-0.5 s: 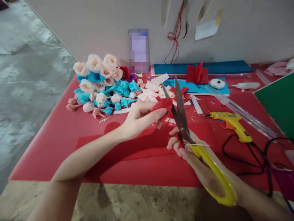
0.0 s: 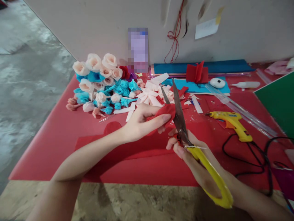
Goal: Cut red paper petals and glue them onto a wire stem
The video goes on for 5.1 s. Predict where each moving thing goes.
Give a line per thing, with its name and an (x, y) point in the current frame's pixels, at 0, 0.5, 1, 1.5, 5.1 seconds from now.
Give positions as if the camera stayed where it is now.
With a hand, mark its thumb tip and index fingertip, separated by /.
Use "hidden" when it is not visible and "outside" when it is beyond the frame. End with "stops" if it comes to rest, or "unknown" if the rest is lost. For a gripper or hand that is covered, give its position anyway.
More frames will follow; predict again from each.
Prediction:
left hand: (170, 117)/(158, 134) (174, 118)/(163, 135) (173, 116)/(163, 132) (171, 112)/(162, 129) (170, 120)/(165, 141)
right hand: (175, 144)/(171, 145) (178, 143)/(172, 146) (180, 142)/(175, 140) (179, 140)/(176, 139) (179, 149)/(170, 144)

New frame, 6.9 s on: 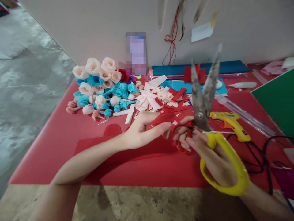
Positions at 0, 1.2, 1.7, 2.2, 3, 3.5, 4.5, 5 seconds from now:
scissors with yellow and red handles: (201, 120) hidden (205, 118) (196, 124) (181, 134) (180, 135) (198, 123) (196, 117)
small folded red paper piece: (165, 120) (179, 138) (178, 130) (151, 93) (151, 92) (158, 99) (169, 125) (177, 140)
left hand: (172, 125)/(165, 140) (179, 139)/(167, 152) (177, 134)/(169, 146) (152, 95)/(155, 109) (150, 94)/(155, 108) (156, 103)/(160, 117) (166, 127)/(172, 132) (174, 134)/(178, 130)

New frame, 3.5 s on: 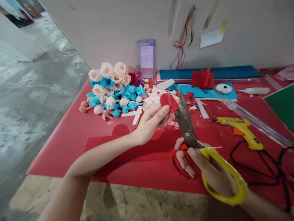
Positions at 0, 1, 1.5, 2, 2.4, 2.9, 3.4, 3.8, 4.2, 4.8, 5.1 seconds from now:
scissors with yellow and red handles: (190, 139) (208, 128) (206, 122) (215, 123) (225, 125) (242, 130) (239, 133) (236, 130) (223, 128) (192, 143) (191, 142)
small folded red paper piece: (169, 103) (180, 128) (186, 143) (185, 149) (186, 139) (190, 145) (190, 146) (187, 147) (181, 131) (170, 116) (171, 118)
left hand: (168, 106)/(170, 120) (177, 130)/(182, 135) (183, 137)/(188, 134) (191, 146)/(176, 155) (185, 137)/(181, 149) (188, 149)/(184, 149) (186, 149)/(185, 148) (192, 152)/(179, 157) (184, 130)/(175, 144) (172, 113)/(167, 130) (176, 117)/(170, 133)
right hand: (185, 145)/(177, 154) (198, 135)/(194, 149) (191, 141)/(190, 136) unknown

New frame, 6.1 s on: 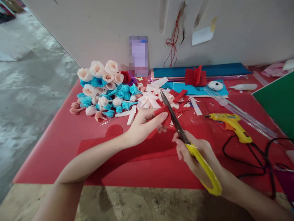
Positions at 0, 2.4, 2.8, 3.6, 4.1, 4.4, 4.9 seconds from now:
scissors with yellow and red handles: (183, 136) (241, 125) (221, 120) (225, 120) (225, 117) (224, 117) (217, 117)
small folded red paper piece: (163, 114) (193, 155) (207, 151) (198, 155) (185, 142) (186, 144) (188, 144)
right hand: (176, 140)/(174, 144) (202, 149)/(206, 129) (211, 142)/(207, 131) (206, 149)/(210, 145) (193, 139)/(198, 133) (194, 140)/(197, 137) (195, 138)/(194, 134)

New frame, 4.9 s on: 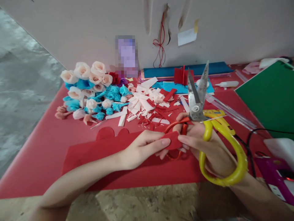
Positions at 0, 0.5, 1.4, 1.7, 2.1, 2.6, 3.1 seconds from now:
scissors with yellow and red handles: (196, 113) (186, 117) (185, 117) (183, 119) (185, 122) (201, 117) hidden
small folded red paper piece: (172, 141) (172, 142) (156, 120) (143, 114) (143, 112) (168, 143) (169, 148)
left hand: (171, 140)/(161, 161) (171, 139)/(159, 159) (152, 119)/(138, 139) (137, 114)/(126, 134) (138, 114)/(130, 134) (165, 148)/(159, 152) (165, 154)/(159, 158)
right hand: (178, 134)/(177, 130) (174, 136)/(171, 132) (176, 130)/(186, 143) (176, 133)/(187, 152) (176, 141)/(181, 155) (173, 141)/(182, 149) unknown

